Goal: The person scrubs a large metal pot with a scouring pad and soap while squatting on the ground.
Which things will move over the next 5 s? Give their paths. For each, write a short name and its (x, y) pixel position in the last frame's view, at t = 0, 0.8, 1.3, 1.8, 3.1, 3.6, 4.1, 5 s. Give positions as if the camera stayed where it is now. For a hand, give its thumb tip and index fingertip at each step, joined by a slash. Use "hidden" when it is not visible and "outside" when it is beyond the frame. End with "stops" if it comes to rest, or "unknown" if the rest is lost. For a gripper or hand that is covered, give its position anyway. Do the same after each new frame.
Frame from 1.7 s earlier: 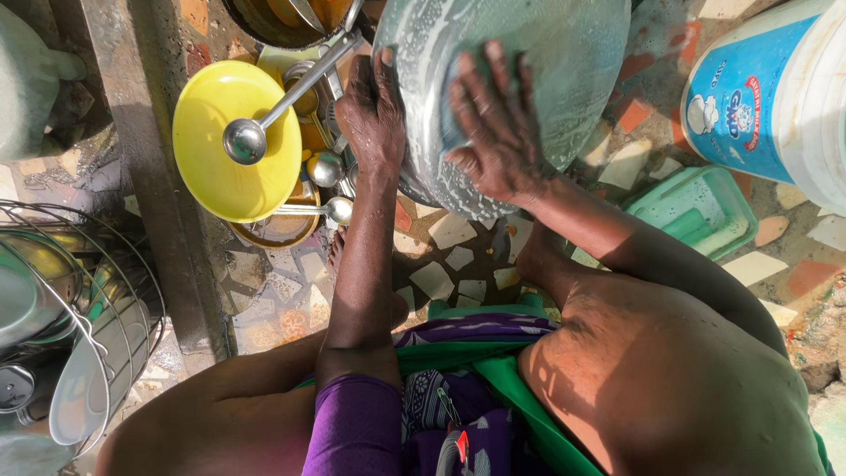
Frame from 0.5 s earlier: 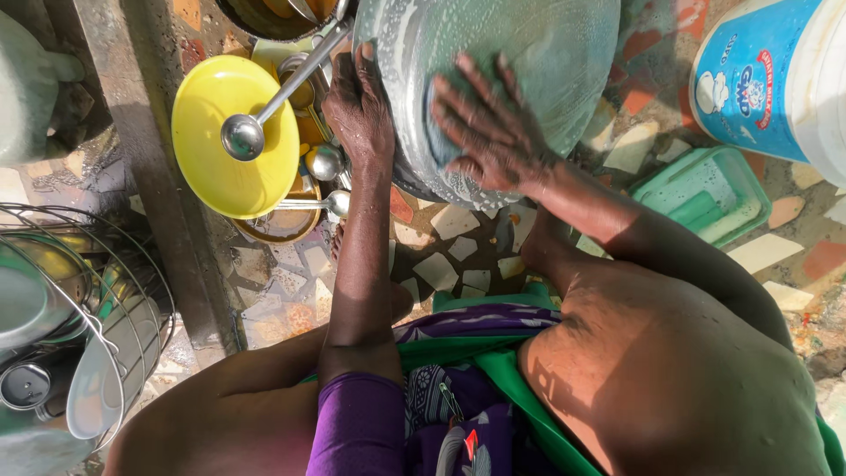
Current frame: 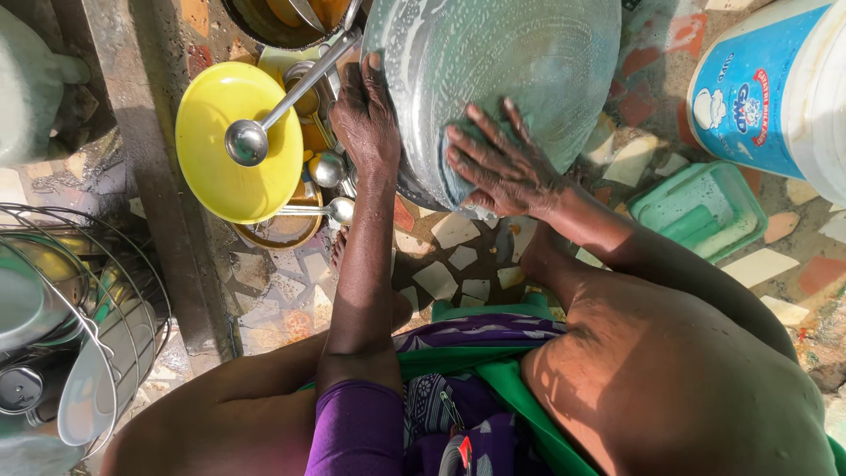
large metal pot: (492, 86) (479, 79) (496, 79) (489, 87) (481, 86) (478, 85) (493, 84) (522, 86)
blue scouring pad: (469, 161) (600, 9) (467, 70) (541, 64) (470, 147) (530, 117) (471, 82) (617, 123)
left hand: (367, 52)/(371, 74) (367, 56)/(372, 77) (375, 52)/(378, 73) (373, 59)/(378, 79) (356, 62)/(359, 70) (355, 63)/(360, 77) (375, 62)/(378, 82) (405, 70)/(403, 81)
right hand: (472, 207)/(459, 151) (581, 34)/outside (456, 145)/(460, 64) (524, 115)/(559, 44) (460, 196)/(453, 137) (514, 162)/(527, 96) (465, 149)/(465, 77) (641, 91)/(619, 73)

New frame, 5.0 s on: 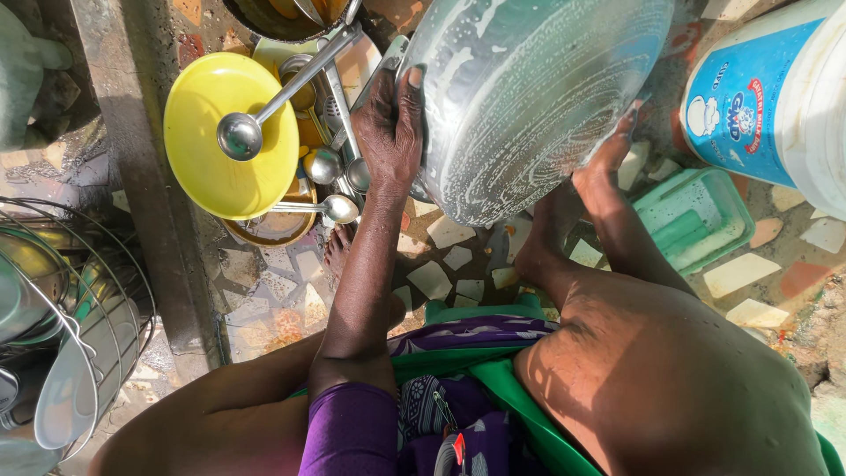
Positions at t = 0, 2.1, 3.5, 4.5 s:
large metal pot: (529, 93) (539, 82) (474, 70) (482, 74)
blue scouring pad: (619, 130) hidden (475, 101) (600, 10)
left hand: (411, 73)/(409, 83) (460, 109)/(440, 77) (376, 58)/(385, 60) (386, 61)/(385, 50)
right hand: (645, 99)/(623, 80) outside/(648, 6) (499, 136)/(504, 65) outside

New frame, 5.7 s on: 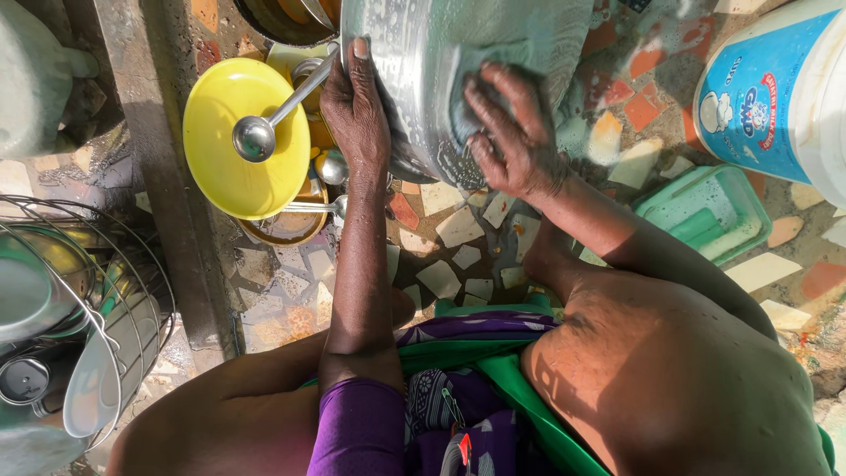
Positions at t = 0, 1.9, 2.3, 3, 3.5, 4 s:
large metal pot: (465, 69) (448, 70) (444, 79) (462, 69) (450, 67) (468, 73)
blue scouring pad: (484, 90) hidden (510, 27) (495, 89) (559, 29) (599, 2)

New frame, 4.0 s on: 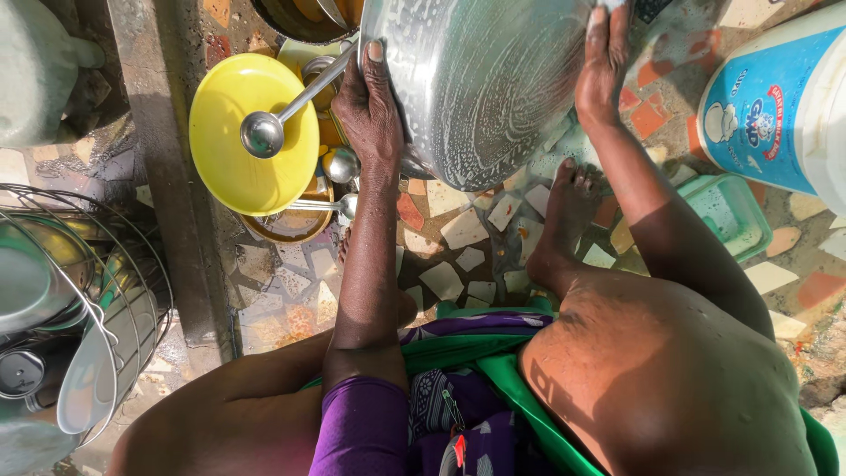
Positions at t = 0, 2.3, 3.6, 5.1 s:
large metal pot: (476, 73) (475, 79) (495, 77) (469, 81)
blue scouring pad: (608, 5) hidden (609, 40) hidden
left hand: (376, 51)/(378, 38) (387, 57)/(394, 54) (391, 63)/(403, 61) (373, 70)/(388, 72)

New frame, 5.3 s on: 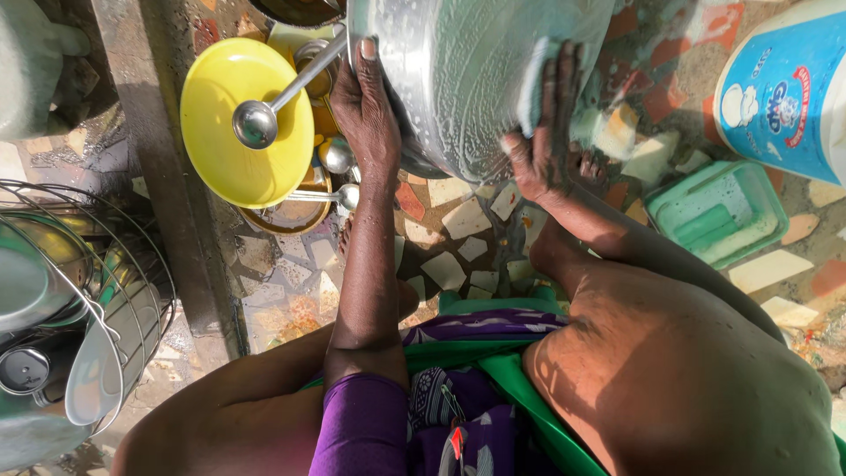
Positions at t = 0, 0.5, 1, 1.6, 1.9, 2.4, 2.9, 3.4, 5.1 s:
large metal pot: (473, 66) (474, 72) (544, 71) (560, 74) (562, 74) (557, 82) (546, 87) (542, 81) (542, 74)
blue scouring pad: (542, 86) (620, 28) (724, 19) (723, 21) (706, 33) (640, 69) (633, 51) (629, 33) (497, 58)
left hand: (368, 54)/(378, 46) (358, 68)/(377, 94) (410, 87)/(428, 82) (435, 93)/(451, 86) (448, 95)/(439, 89) (453, 97)/(442, 83) (490, 92)/(473, 63) (478, 100)/(470, 62) (470, 106)/(447, 68)
right hand: (528, 121)/(568, 56) (609, 33)/(607, 28) (691, 27)/(733, 19) (693, 41)/(734, 5) (690, 51)/(724, 16) (589, 113)/(621, 61) (590, 85)/(618, 40) (596, 63)/(619, 23) (515, 65)/(507, 41)

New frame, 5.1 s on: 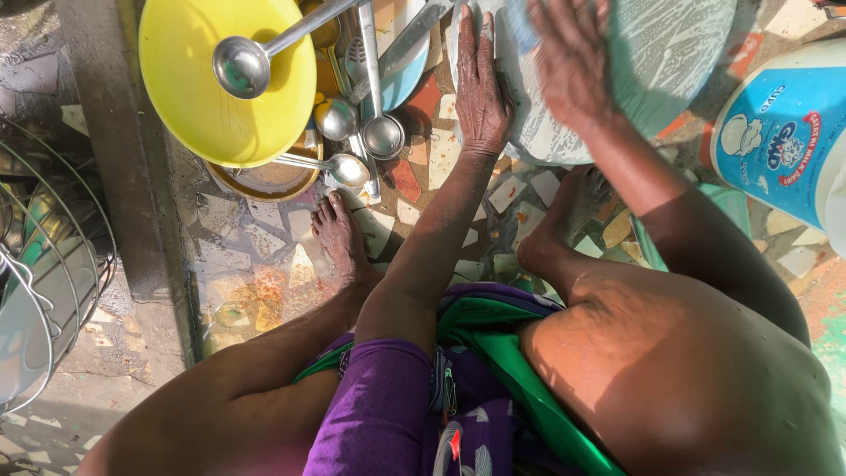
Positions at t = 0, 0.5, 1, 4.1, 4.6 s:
large metal pot: (591, 53) (592, 58) (597, 62) (605, 51) (598, 70)
blue scouring pad: (535, 20) (642, 69) (661, 80) hidden (624, 89)
left hand: (497, 71)/(488, 20) (502, 68)/(505, 24) (513, 56)/(505, 10) (488, 55)/(473, 12) (492, 58)/(477, 14)
right hand: (554, 34)/(552, 2) (617, 106)/(626, 61) (631, 104)/(646, 64) unknown

